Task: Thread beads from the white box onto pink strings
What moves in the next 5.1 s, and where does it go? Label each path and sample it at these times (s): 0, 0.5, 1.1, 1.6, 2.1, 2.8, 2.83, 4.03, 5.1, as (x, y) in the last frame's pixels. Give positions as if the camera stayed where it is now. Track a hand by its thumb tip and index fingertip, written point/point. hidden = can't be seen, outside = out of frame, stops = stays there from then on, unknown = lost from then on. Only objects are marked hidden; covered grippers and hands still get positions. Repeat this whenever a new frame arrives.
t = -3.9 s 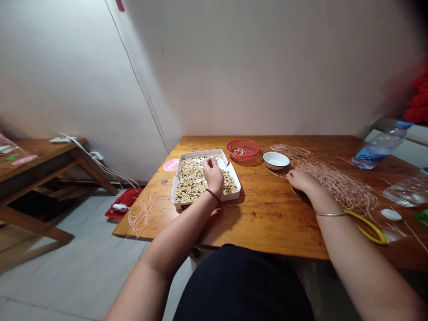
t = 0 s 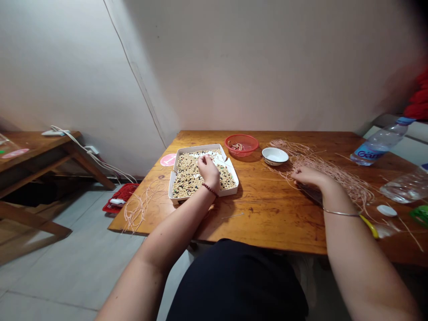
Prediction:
pink string: hidden hidden hidden hidden hidden (295, 166) (295, 166) (295, 168) (247, 172)
scissors with red and yellow handles: (364, 221) (327, 210) (314, 190) (322, 198) stops
left hand: (206, 155)/(210, 157) (207, 155)/(210, 157) (208, 154)/(210, 156) (211, 155)/(213, 155) (213, 154)/(214, 155) (213, 154)/(215, 156) (213, 154)/(215, 156) (213, 154)/(216, 156) (247, 174)/(244, 174)
right hand: (293, 180)/(298, 181) (292, 184)/(290, 180) (291, 158)/(295, 157) (291, 162)/(291, 158) (300, 172)/(296, 166) (298, 168)/(296, 163) (299, 168)/(296, 163) (300, 170)/(296, 165) (250, 171)/(251, 177)

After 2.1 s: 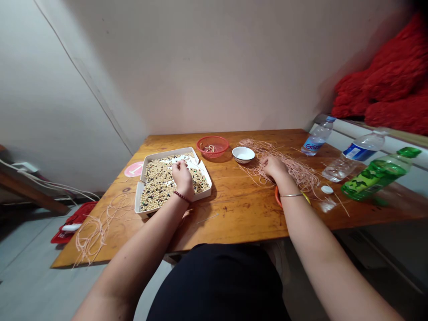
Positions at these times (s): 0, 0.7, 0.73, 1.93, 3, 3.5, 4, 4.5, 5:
pink string: hidden (260, 164) (261, 164) (261, 166) (218, 176) (227, 172) (221, 167) (210, 176) (218, 172)
left hand: (183, 162)/(185, 162) (183, 161)/(186, 162) (183, 161)/(186, 162) (184, 161)/(187, 163) (219, 177)/(216, 177) (199, 178)/(197, 179) (225, 199)/(219, 195) (214, 211)/(209, 212) (223, 208)/(220, 206)
right hand: (265, 169)/(262, 164) (263, 166)/(261, 161) (264, 166)/(261, 161) (265, 167)/(261, 163) (221, 174)/(223, 180) (227, 167)/(228, 172) (220, 161)/(223, 169) (211, 173)/(214, 179) (216, 165)/(217, 171)

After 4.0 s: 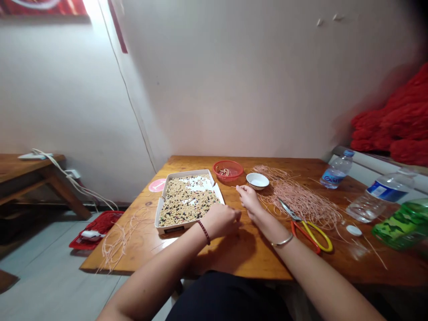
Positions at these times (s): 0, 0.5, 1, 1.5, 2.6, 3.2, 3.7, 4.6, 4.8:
pink string: (237, 191) (226, 198) (234, 195) (228, 203) stops
left hand: (240, 223)/(234, 219) (229, 235)/(223, 235) (237, 233)/(235, 231) (230, 214)/(230, 205) (221, 205)/(218, 205) (222, 208)/(220, 202) stops
right hand: (236, 185)/(239, 193) (228, 196)/(230, 201) (233, 188)/(233, 194) (226, 198)/(228, 203) (222, 199)/(224, 207) (224, 200)/(230, 207) stops

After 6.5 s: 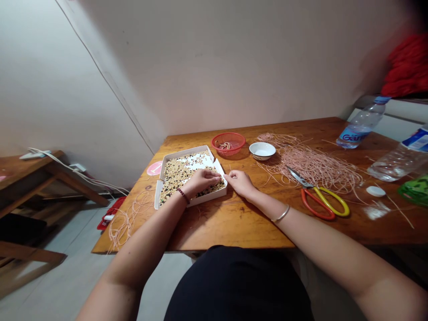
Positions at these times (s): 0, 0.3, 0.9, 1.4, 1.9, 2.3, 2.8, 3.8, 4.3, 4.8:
left hand: (223, 180)/(221, 178) (223, 178)/(220, 178) (223, 180)/(220, 176) (223, 177)/(217, 169) (222, 178)/(217, 170) (223, 179)/(219, 171) (224, 180)/(219, 171) (224, 182)/(220, 173) stops

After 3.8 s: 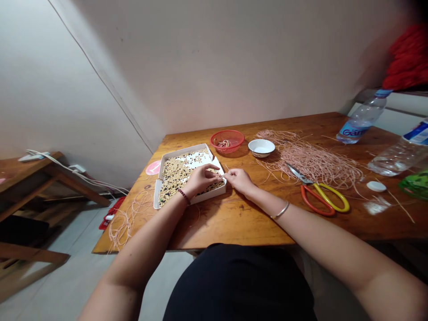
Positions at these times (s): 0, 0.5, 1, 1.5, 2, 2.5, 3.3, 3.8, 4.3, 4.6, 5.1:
left hand: (223, 180)/(219, 171) (224, 181)/(220, 172) (223, 183)/(220, 172) (223, 182)/(221, 173) (223, 179)/(220, 169) (219, 168)/(219, 172) (218, 173)/(221, 175) (220, 171)/(223, 177) (209, 158)/(222, 167) stops
right hand: (224, 175)/(229, 181) (223, 175)/(229, 181) (223, 176)/(229, 181) (220, 175)/(227, 183) (223, 170)/(231, 177) (230, 167)/(234, 172) (221, 172)/(232, 180) (222, 172)/(230, 181) (223, 172)/(231, 182) stops

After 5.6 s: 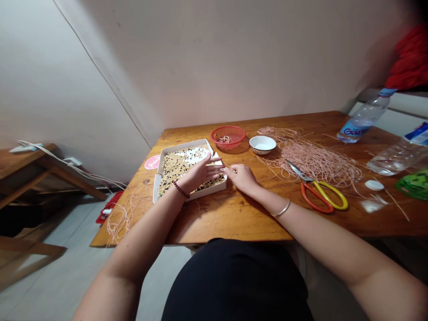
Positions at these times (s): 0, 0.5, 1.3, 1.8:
right hand: (226, 169)/(233, 178) (227, 167)/(233, 177) (230, 165)/(227, 175) (229, 159)/(228, 172)

